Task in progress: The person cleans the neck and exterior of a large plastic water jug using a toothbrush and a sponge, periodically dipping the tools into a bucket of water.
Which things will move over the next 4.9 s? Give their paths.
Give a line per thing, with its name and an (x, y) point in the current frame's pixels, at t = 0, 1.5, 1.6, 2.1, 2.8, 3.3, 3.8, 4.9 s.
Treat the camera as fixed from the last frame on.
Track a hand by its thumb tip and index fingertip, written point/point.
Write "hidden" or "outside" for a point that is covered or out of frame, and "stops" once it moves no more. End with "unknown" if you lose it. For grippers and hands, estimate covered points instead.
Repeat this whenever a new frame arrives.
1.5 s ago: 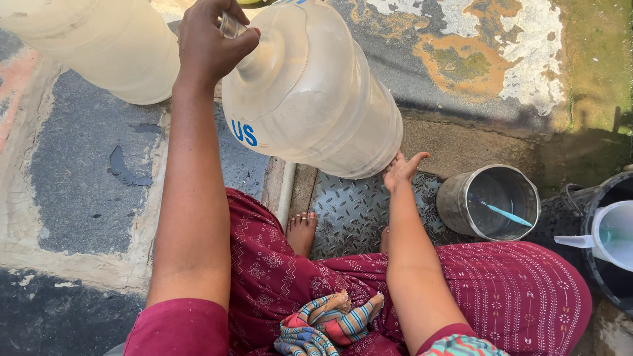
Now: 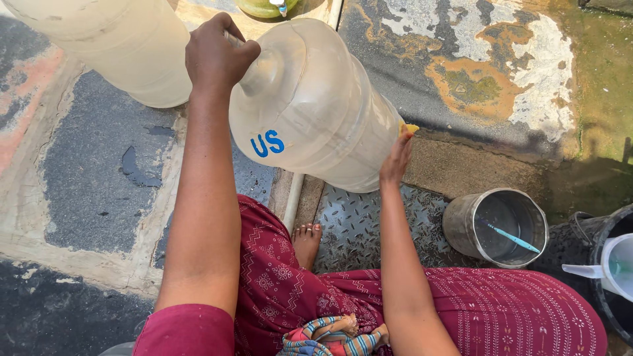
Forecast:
yellow sponge: (408, 130) (361, 75) (370, 68) (359, 85) (377, 107) (363, 122) (391, 174) (403, 140)
left hand: (249, 48)/(234, 43) (259, 40)/(242, 26) (277, 41)/(259, 11) (298, 39)/(278, 16) (291, 38)/(272, 19) (275, 38)/(261, 26) (246, 35)/(236, 24) (239, 33)/(228, 30)
right hand: (413, 136)/(406, 124) (383, 92)/(367, 58) (401, 84)/(378, 45) (341, 113)/(362, 70) (362, 135)/(384, 103) (343, 160)/(362, 115) (420, 179)/(386, 161) (398, 141)/(410, 132)

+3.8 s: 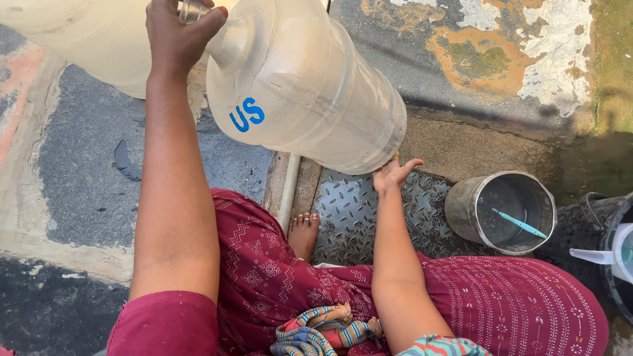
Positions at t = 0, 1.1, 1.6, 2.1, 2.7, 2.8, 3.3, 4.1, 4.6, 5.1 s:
yellow sponge: (395, 156) (404, 121) (305, 133) (350, 98) (400, 136) (383, 123) (370, 110) (344, 83) (354, 77) (382, 90)
left hand: (218, 15)/(206, 2) (214, 13)/(201, 10) (214, 13)/(199, 10) (216, 7)/(203, 6) (214, 13)/(203, 12) (214, 11)/(204, 10) (219, 13)/(209, 10) (213, 19)/(211, 14) (219, 20)/(209, 18) (256, 16)/(239, 5)
right hand: (425, 161)/(389, 143) (397, 122)/(411, 111) (266, 166)/(305, 121) (323, 130)/(357, 93) (392, 138)/(410, 125) (366, 140)/(389, 121) (419, 155)/(397, 143) (342, 136)/(353, 89) (342, 127)/(355, 82) (411, 98)/(387, 65)

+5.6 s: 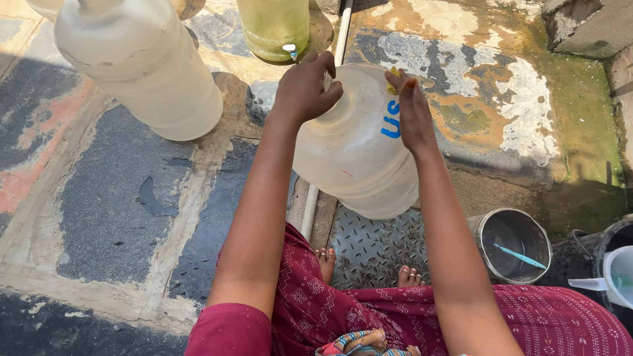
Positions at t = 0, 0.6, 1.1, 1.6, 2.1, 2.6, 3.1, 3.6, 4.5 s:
clear plastic water jug with blue US lettering: (358, 138) (379, 138) (376, 132) (371, 131) (373, 126) (362, 119) (367, 122) (374, 123) (359, 129)
yellow sponge: (394, 80) (373, 141) (315, 125) (424, 136) (332, 181) (375, 173) (418, 160) (422, 166) (417, 134)
left hand: (337, 86)/(328, 75) (374, 99)/(361, 77) (394, 105)/(378, 82) (379, 105)/(372, 85) (369, 89)/(359, 75) (352, 81)/(345, 68) (340, 93)/(340, 80) (339, 96)/(341, 79) (314, 69)/(300, 70)
right hand: (406, 84)/(388, 70) (337, 180)/(352, 134) (288, 175)/(315, 124) (385, 173)/(408, 126) (307, 219)/(317, 182) (333, 209)/(373, 172) (418, 165)/(417, 151) (429, 171)/(421, 160) (414, 158)/(414, 134)

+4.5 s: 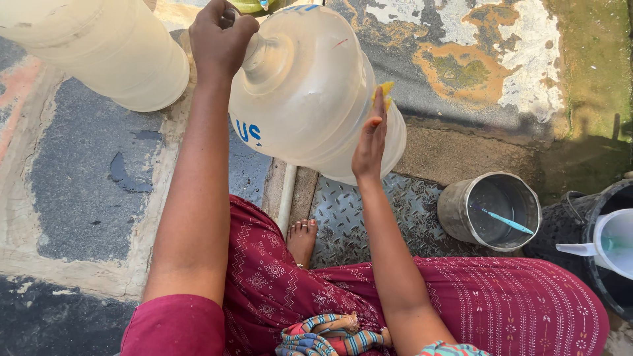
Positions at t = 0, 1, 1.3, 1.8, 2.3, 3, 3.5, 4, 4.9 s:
clear plastic water jug with blue US lettering: (315, 94) (307, 90) (310, 90) (316, 98) (320, 105) (334, 106) (315, 121) (319, 108) (305, 109)
yellow sponge: (383, 95) (390, 133) (382, 119) (376, 98) (365, 65) (353, 51) (345, 42) (390, 97) (419, 135)
left hand: (249, 22)/(234, 24) (245, 22)/(234, 27) (250, 20)/(236, 27) (293, 22)/(281, 20) (313, 46)/(295, 35) (341, 65)/(319, 50) (316, 80)/(309, 60) (297, 58)/(282, 45) (234, 50)/(194, 24)
right hand: (377, 125)/(382, 94) (379, 145)/(397, 127) (375, 140)/(390, 110) (339, 91)/(359, 36) (323, 99)/(346, 46) (262, 158)/(273, 112) (320, 99)/(346, 29) (408, 121)/(400, 77) (404, 136)/(396, 136)

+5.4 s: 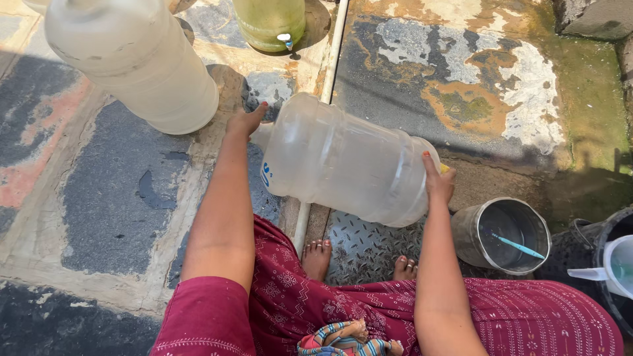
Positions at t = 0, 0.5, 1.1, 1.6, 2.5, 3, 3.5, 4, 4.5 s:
clear plastic water jug with blue US lettering: (346, 161) (329, 150) (332, 142) (333, 133) stops
yellow sponge: (444, 169) (423, 148) (406, 126) hidden hidden hidden (412, 181) (411, 163) (405, 111)
left hand: (266, 106)/(247, 115) (382, 143)/(367, 117) (378, 133)/(366, 114) (378, 112)/(362, 101) (383, 111)/(367, 100) stops
right hand: (423, 156)/(447, 171) (402, 150)/(430, 144) (417, 121)/(408, 124) (443, 158)/(393, 162) (437, 160)/(392, 161) (450, 142)/(411, 133) (452, 153)/(403, 170) (382, 194)/(400, 160) (417, 98)/(400, 110)

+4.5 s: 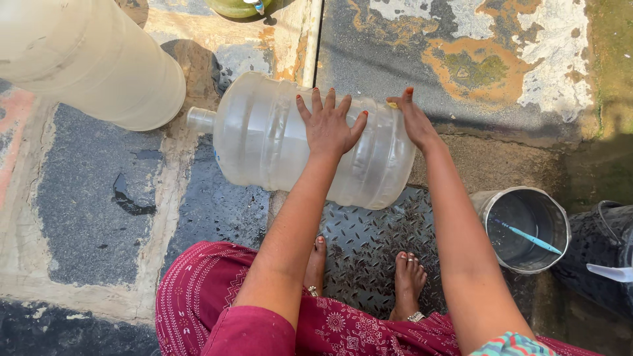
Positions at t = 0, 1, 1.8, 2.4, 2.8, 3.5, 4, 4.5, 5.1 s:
clear plastic water jug with blue US lettering: (312, 140) (314, 191) (323, 194) (327, 198) (324, 199) (326, 198) (325, 197) (312, 198) (309, 196)
yellow sponge: (394, 104) (383, 173) (392, 166) (395, 169) (393, 170) (398, 177) (375, 174) (312, 190) (397, 159)
left hand: (363, 115)/(347, 96) (278, 169)/(246, 135) (283, 176)/(267, 146) (285, 201)/(268, 160) (289, 197)/(272, 157) (293, 192)/(274, 154) (291, 194)/(269, 157) (287, 193)/(265, 156) (281, 191)/(259, 154)
right hand: (406, 90)/(388, 100) (364, 183)/(382, 158) (369, 179)/(385, 151) (369, 189)/(388, 160) (374, 183)/(391, 155) (384, 189)/(387, 171) (332, 195)/(360, 161) (283, 223)/(299, 178) (361, 180)/(399, 145)

